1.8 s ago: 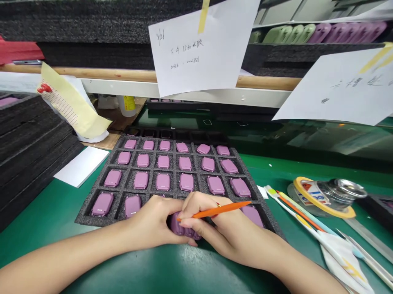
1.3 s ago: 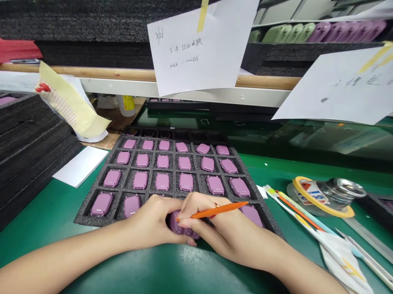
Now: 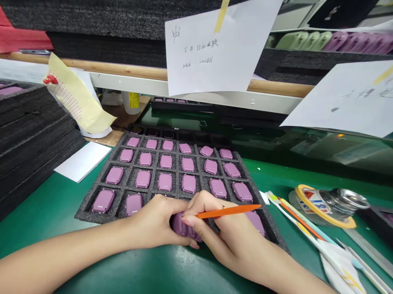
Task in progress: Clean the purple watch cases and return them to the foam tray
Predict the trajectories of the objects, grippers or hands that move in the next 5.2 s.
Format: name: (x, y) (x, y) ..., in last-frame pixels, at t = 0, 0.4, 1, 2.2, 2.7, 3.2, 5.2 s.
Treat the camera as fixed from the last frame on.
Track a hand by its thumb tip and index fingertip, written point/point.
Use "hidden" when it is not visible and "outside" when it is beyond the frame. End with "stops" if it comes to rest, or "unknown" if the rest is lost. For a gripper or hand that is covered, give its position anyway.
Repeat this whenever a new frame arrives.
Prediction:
orange plastic pry stick: (223, 212) (221, 219) (217, 220) (293, 246) (300, 270) (300, 270) hidden
white and yellow toothbrush: (307, 233) (307, 233) (307, 233) (307, 233) (305, 209) (229, 253) (339, 254)
stack of purple watch cases: (185, 226) (181, 225) (179, 226) (184, 221) (187, 226) (187, 225) (188, 234)
left hand: (198, 247)/(198, 233) (199, 247)/(190, 235) (196, 245)/(190, 234) (189, 238)/(199, 219) (196, 250)/(202, 224) (198, 252)/(205, 225) (186, 243)/(210, 229)
right hand: (188, 214)/(190, 226) (185, 221)/(190, 235) (184, 221)/(190, 236) (296, 227)/(310, 255) (305, 221)/(293, 218) (258, 249)/(236, 230) unknown

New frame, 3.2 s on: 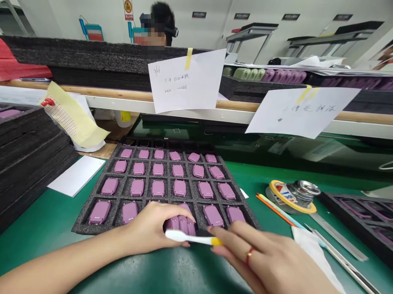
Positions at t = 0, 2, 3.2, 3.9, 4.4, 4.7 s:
orange plastic pry stick: (274, 210) hidden (206, 219) (210, 250) (181, 235) (181, 236)
white and yellow toothbrush: (214, 241) (298, 232) stops
stack of purple watch cases: (181, 225) (181, 232) stops
left hand: (191, 248)/(196, 223) (180, 241)/(199, 225) (190, 249)/(190, 241) (187, 248)/(198, 231) stops

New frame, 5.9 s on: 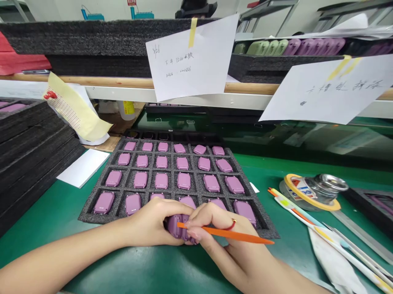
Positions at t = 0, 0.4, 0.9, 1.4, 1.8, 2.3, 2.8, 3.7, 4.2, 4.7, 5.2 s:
orange plastic pry stick: (225, 234) (217, 234) (210, 231) (207, 225) (205, 237) (214, 243) (348, 211) (318, 238) stops
white and yellow toothbrush: (318, 231) (318, 231) (318, 231) (318, 231) (318, 231) (318, 231) (318, 231) (314, 225) (223, 259) (234, 221) (264, 221)
left hand: (192, 242)/(193, 232) (192, 243)/(191, 232) (189, 242)/(188, 233) (189, 241)/(191, 232) (190, 242)/(193, 234) (190, 243)/(193, 234) (183, 239)/(200, 224) (182, 241)/(203, 226) (186, 242)/(204, 226) (189, 242)/(201, 223) (184, 237)/(198, 219)
right hand: (193, 225)/(192, 237) (192, 227)/(190, 238) (192, 226)/(189, 238) (194, 222)/(195, 235) (192, 226)/(192, 242) (189, 230)/(192, 245) (285, 200)/(291, 223) (316, 222)/(320, 231) (221, 246)/(223, 253) (223, 235)/(227, 239) (256, 224)/(250, 227)

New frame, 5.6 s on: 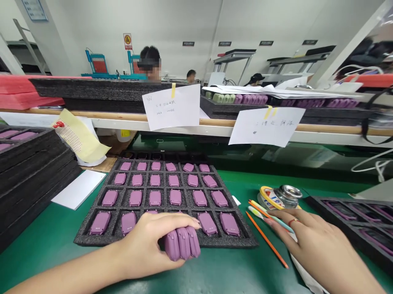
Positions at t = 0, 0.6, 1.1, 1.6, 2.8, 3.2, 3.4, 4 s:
stack of purple watch cases: (182, 243) (186, 236) (182, 237) (182, 239) (184, 221) stops
left hand: (181, 250)/(201, 228) (186, 241)/(209, 218) (184, 242)/(208, 217) (193, 241)/(205, 230) (194, 247)/(194, 209) (192, 260)/(192, 212) (193, 259)/(191, 208) (189, 220)/(192, 210)
right hand: (268, 218)/(266, 219) (206, 188)/(179, 178) (187, 209)/(164, 190) (173, 279)/(168, 179) (172, 250)/(169, 199) (172, 247)/(171, 200) (172, 244)/(170, 200) (172, 238)/(170, 199)

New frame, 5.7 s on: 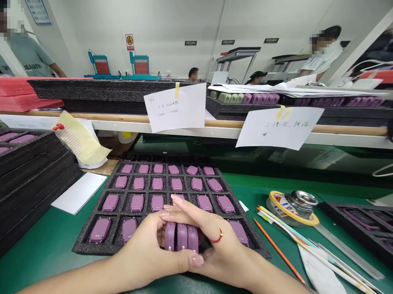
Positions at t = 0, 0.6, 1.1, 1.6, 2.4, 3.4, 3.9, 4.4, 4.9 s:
stack of purple watch cases: (182, 238) (183, 245) (185, 254) (188, 239) (170, 229) (165, 236) (164, 238) (158, 224) (156, 210)
single purple watch case: hidden hidden hidden hidden (180, 229) (179, 236) (182, 237) (181, 231) (192, 198)
clear screen film: hidden hidden hidden hidden (197, 200) (188, 217) (175, 237) hidden hidden
left hand: (206, 260)/(193, 226) (200, 263)/(200, 227) (199, 255)/(209, 232) (204, 281)/(192, 199) (174, 205)/(190, 214) (169, 204)/(188, 221) (169, 205)/(188, 224) (170, 204)/(177, 221) (165, 193)/(165, 198)
right hand: (172, 260)/(175, 198) (213, 211)/(193, 176) (200, 224)/(169, 195) (173, 265)/(180, 179) (208, 202)/(210, 212) (208, 229)/(195, 224) (204, 283)/(170, 254) (177, 253)/(176, 212) (194, 209)/(189, 190)

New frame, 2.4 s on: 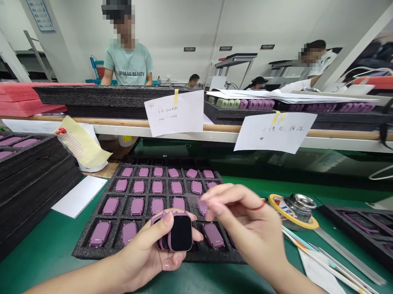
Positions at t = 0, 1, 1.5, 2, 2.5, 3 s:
stack of purple watch cases: (170, 232) (166, 238) (164, 241) (158, 227) (156, 213) (168, 223)
single purple watch case: (181, 233) (179, 240) (182, 241) (181, 235) (192, 202) (194, 218)
clear screen film: (196, 203) (187, 220) (175, 240) hidden hidden hidden
left hand: (174, 208)/(190, 217) (169, 207)/(187, 224) (169, 208)/(187, 227) (170, 207)/(177, 224) (165, 196)/(165, 201) (168, 193)/(183, 216)
right hand: (207, 205)/(209, 215) (207, 232)/(194, 226) (203, 285)/(170, 256) (177, 256)/(176, 215) (194, 212)/(189, 193) (193, 213)/(187, 205)

